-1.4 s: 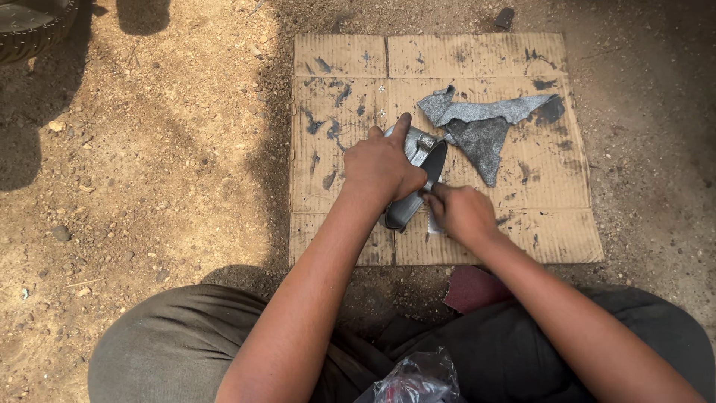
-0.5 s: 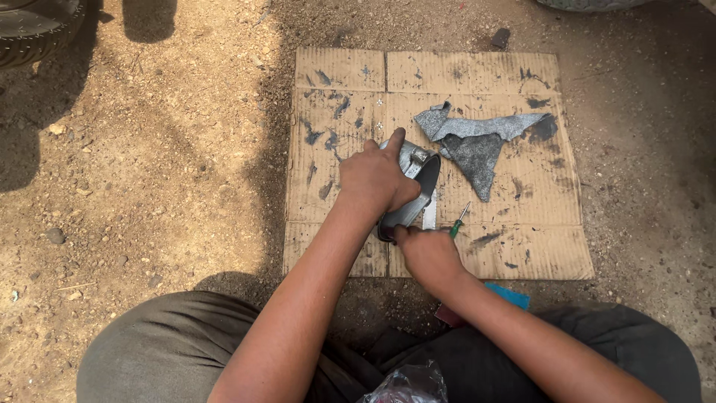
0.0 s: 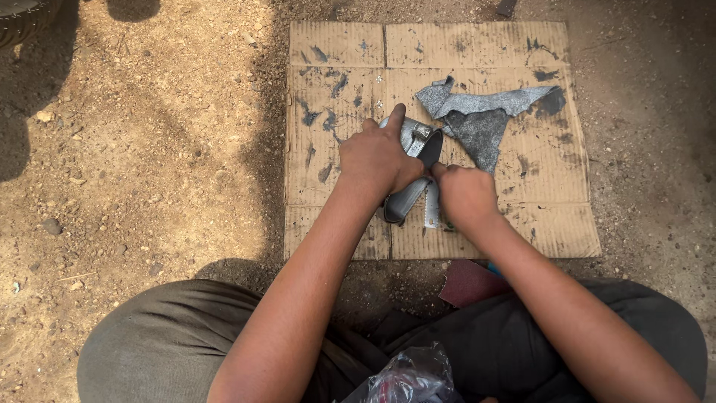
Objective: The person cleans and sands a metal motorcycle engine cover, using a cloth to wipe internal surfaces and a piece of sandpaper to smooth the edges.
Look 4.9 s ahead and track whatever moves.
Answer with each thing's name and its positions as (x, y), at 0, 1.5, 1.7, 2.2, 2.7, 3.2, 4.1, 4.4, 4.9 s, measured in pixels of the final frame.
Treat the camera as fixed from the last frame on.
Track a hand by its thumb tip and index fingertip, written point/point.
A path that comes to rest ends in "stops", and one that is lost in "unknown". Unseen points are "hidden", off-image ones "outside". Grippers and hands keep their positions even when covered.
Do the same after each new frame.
left hand: (412, 168)/(392, 106) (409, 170)/(390, 105) (410, 167)/(398, 100) (417, 167)/(398, 101) (410, 172)/(401, 103) (414, 170)/(406, 101) (421, 173)/(409, 103) (418, 169)/(404, 102) (418, 172)/(402, 103)
right hand: (443, 186)/(439, 180) (419, 181)/(435, 190) (406, 213)/(411, 217) (435, 179)/(438, 180) (411, 205)/(413, 208) (425, 200)/(424, 194) (424, 206)/(426, 210) (422, 204)/(424, 208) (438, 194)/(443, 192)

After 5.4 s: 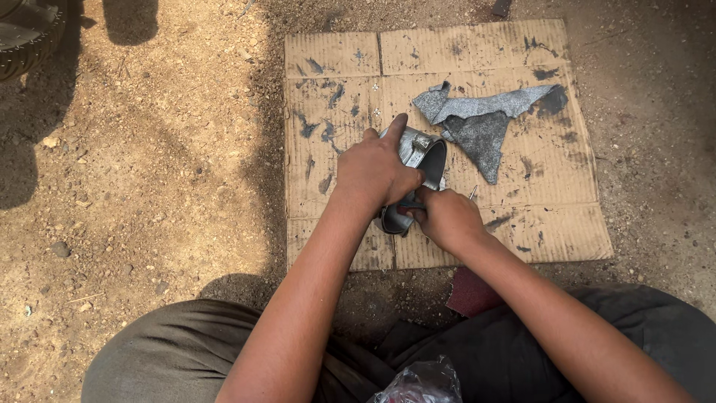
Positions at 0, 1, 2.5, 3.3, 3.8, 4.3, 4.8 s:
left hand: (417, 180)/(397, 111) (414, 182)/(399, 112) (420, 180)/(397, 116) (406, 183)/(401, 116) stops
right hand: (418, 209)/(425, 191) (412, 206)/(418, 208) (414, 194)/(420, 198) (415, 197)/(419, 197) (401, 212)/(409, 217) (417, 196)/(424, 200) (414, 208)/(419, 213)

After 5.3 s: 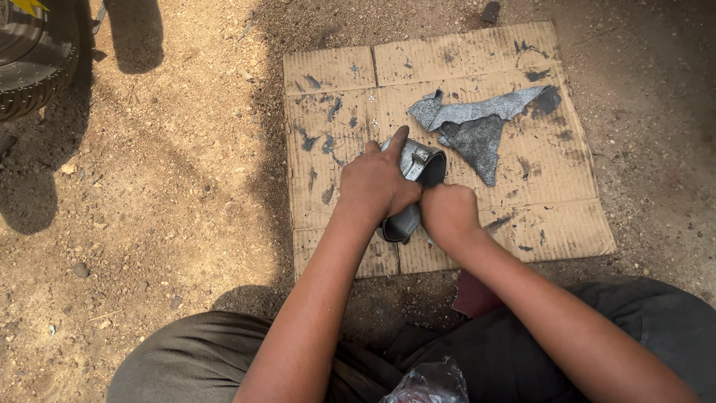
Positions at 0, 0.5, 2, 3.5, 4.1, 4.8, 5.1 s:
metal engine cover: (405, 186) (391, 155) (406, 152) (454, 193) (443, 232) (427, 277) (419, 276)
folded maroon and blue sandpaper: hidden (544, 99) (493, 106) (474, 109) (464, 116) (429, 221) (414, 227)
left hand: (408, 194)/(398, 126) (378, 156)/(362, 84) (368, 130)/(346, 102) (408, 136)/(422, 148) (410, 135)/(437, 161) (431, 217)/(442, 217) (429, 215)/(441, 214)
right hand: (423, 212)/(430, 216) (551, 94)/(536, 117) (496, 107)/(484, 128) (476, 118)/(472, 137) (472, 120)/(464, 125) (432, 235)/(431, 205) (418, 240)/(426, 200)

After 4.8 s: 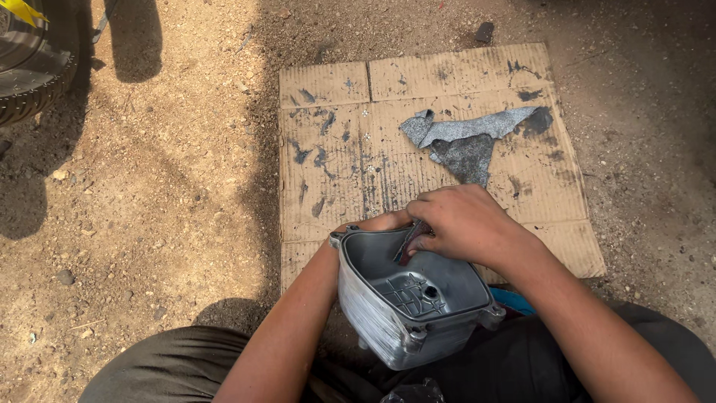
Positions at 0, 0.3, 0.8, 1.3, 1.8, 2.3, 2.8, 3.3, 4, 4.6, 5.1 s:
metal engine cover: (412, 297) (404, 295) (412, 294) (409, 299) (408, 294) (394, 275) (413, 291) (406, 238) (374, 224) (369, 213) (372, 214)
folded maroon and blue sandpaper: (412, 241) (397, 246) (406, 239) (400, 257) (399, 254) (510, 127) (422, 235) (433, 200) hidden hidden hidden
left hand: (417, 235)/(430, 235) (415, 233)/(429, 233) (416, 236)/(430, 233) (416, 242)/(432, 236) (411, 246)/(428, 234) (399, 174)/(405, 211) (420, 186)/(424, 233) (347, 144)/(380, 194) (398, 206)/(381, 180) (394, 192)/(379, 157) (396, 198)/(387, 160)
right hand: (414, 255)/(415, 224) (401, 259)/(409, 219) (405, 247)/(416, 204) (407, 260)/(393, 202) (403, 258)/(401, 224) (515, 129)/(513, 126) (417, 248)/(434, 193) (429, 200)/(446, 189) (406, 202)/(418, 196) (402, 202)/(426, 175) (404, 203)/(421, 195)

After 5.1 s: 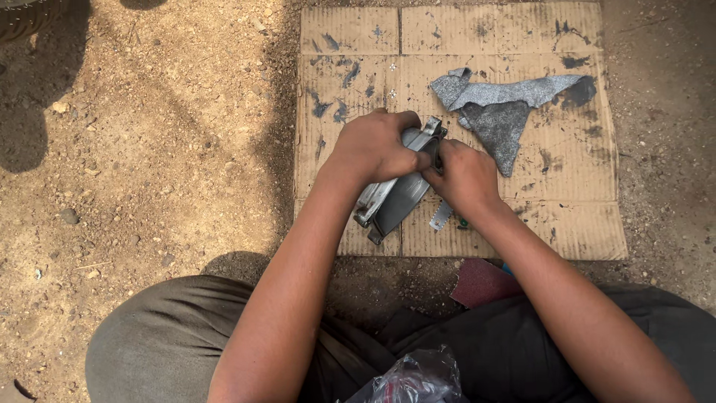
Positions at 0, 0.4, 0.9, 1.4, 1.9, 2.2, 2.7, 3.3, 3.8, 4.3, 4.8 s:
metal engine cover: (395, 180) (388, 188) (390, 184) (391, 182) (394, 184) (392, 184) (380, 169) (369, 167) (393, 210) stops
folded maroon and blue sandpaper: hidden hidden hidden hidden (419, 174) (441, 166) (482, 152) (466, 144) (435, 176) (430, 198) (423, 196)
left hand: (423, 165)/(413, 124) (408, 183)/(412, 139) (417, 167)/(411, 133) (417, 165)/(408, 128) (416, 156)/(403, 129) (413, 154)/(401, 128) (383, 122)/(369, 120) (342, 116)/(351, 134) (394, 146)/(398, 160) (396, 150)/(395, 166) (394, 149)/(391, 164)
right hand: (426, 171)/(444, 164) (414, 181)/(447, 175) (419, 176)/(442, 176) (420, 169)/(435, 166) (424, 179)/(434, 155) (414, 173)/(434, 153) (484, 155)/(483, 142) (472, 150)/(474, 141) (434, 182)/(440, 173) (439, 204)/(430, 196) (433, 193)/(425, 189)

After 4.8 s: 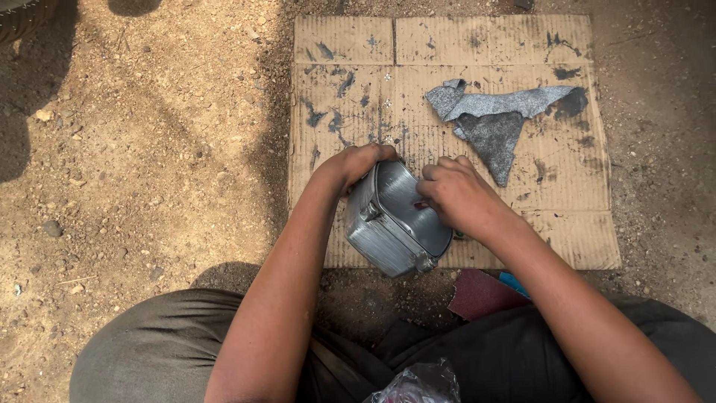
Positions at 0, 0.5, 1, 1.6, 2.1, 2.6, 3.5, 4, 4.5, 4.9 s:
metal engine cover: (397, 218) (390, 217) (395, 219) (399, 218) (408, 212) (420, 206) (425, 196) (412, 197) (413, 185) (398, 181)
folded maroon and blue sandpaper: (423, 203) (404, 214) (414, 217) (434, 210) (436, 211) (450, 201) (524, 127) (534, 118) (506, 139) (440, 178)
left hand: (395, 156)/(390, 170) (394, 154)/(391, 166) (399, 157)/(393, 169) (405, 157)/(397, 168) (403, 180)/(404, 177) (401, 184)/(401, 146) (403, 148)/(391, 149) (416, 154)/(420, 128) (417, 138)/(411, 110) (430, 153)/(411, 122)
right hand: (433, 200)/(425, 196) (413, 208)/(414, 196) (413, 225)/(435, 184) (425, 222)/(459, 189) (427, 218)/(464, 188) (438, 211)/(480, 174) (526, 127)/(528, 128) (522, 119)/(521, 124) (492, 145)/(496, 128) (457, 187)/(444, 182)

